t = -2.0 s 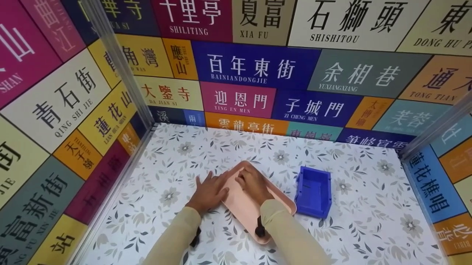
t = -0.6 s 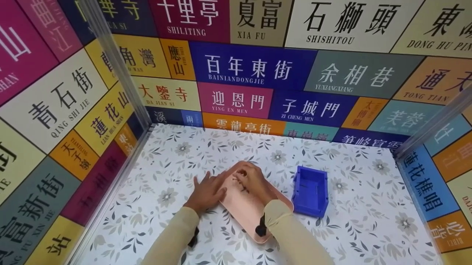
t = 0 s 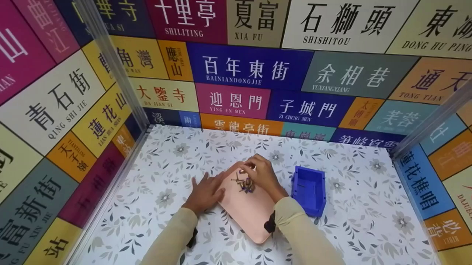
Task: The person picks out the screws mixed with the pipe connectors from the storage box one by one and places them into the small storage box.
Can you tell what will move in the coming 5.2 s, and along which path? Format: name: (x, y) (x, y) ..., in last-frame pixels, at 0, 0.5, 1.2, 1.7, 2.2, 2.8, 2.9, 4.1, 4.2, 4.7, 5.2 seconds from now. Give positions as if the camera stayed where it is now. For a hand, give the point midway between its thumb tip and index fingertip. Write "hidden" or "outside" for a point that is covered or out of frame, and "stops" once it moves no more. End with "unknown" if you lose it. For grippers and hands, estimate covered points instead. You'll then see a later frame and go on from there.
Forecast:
small dark screw: (237, 164) (270, 160) (306, 167) hidden hidden hidden hidden hidden hidden hidden hidden
right hand: (248, 163) (276, 157) (313, 164) (316, 168) (318, 169) (318, 170) (318, 170) (319, 172) (317, 172) (293, 172) (262, 171)

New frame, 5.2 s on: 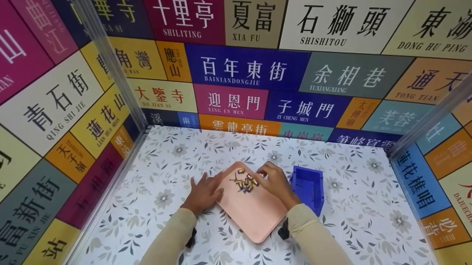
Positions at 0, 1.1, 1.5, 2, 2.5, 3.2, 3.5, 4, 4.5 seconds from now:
small dark screw: (233, 180) hidden hidden hidden hidden hidden hidden (231, 176) (236, 171)
right hand: (260, 171) (235, 174) (237, 176) (238, 176) (239, 175) (239, 178) (238, 177) (238, 174) (245, 169)

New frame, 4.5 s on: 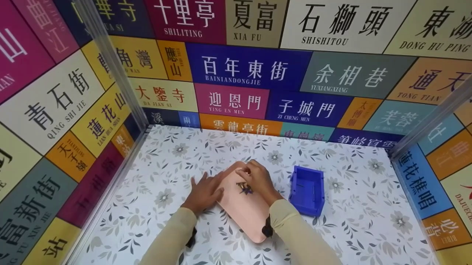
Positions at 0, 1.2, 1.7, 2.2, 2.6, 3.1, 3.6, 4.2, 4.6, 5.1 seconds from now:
small dark screw: (237, 171) (298, 172) (308, 177) (309, 176) hidden hidden hidden hidden hidden hidden
right hand: (245, 169) (306, 170) (317, 175) (317, 175) (317, 175) (318, 176) (314, 176) (287, 171) (265, 167) (246, 164)

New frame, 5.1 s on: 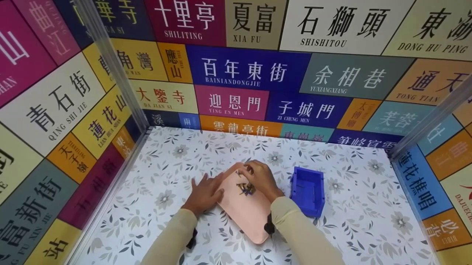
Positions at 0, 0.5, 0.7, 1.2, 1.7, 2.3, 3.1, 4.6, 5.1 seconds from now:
right hand: (246, 165) (237, 166) (237, 168) (238, 170) (238, 172) (240, 175) (239, 173) (307, 169) (312, 175)

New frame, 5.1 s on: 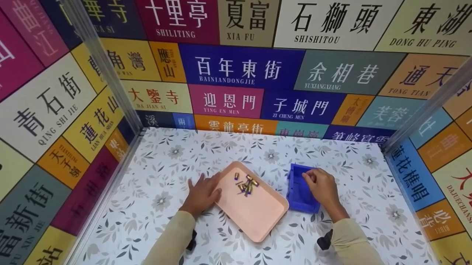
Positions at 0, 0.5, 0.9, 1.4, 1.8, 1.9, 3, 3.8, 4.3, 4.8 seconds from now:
right hand: (309, 172) (313, 174) (313, 173) (314, 174) (312, 174) (309, 173) (247, 171) (239, 177) stops

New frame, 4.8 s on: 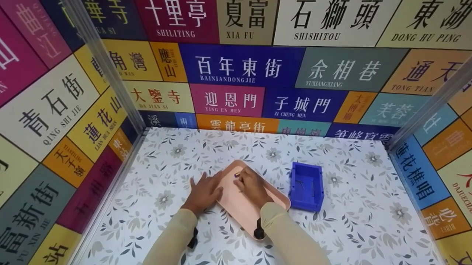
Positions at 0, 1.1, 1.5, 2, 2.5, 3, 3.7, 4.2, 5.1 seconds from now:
small dark screw: hidden hidden hidden (234, 178) (238, 174) (248, 169) (267, 167) (287, 169) (306, 172)
right hand: (242, 177) (240, 179) (238, 177) (239, 174) (245, 171) (255, 168) (274, 163) (293, 165) (313, 169)

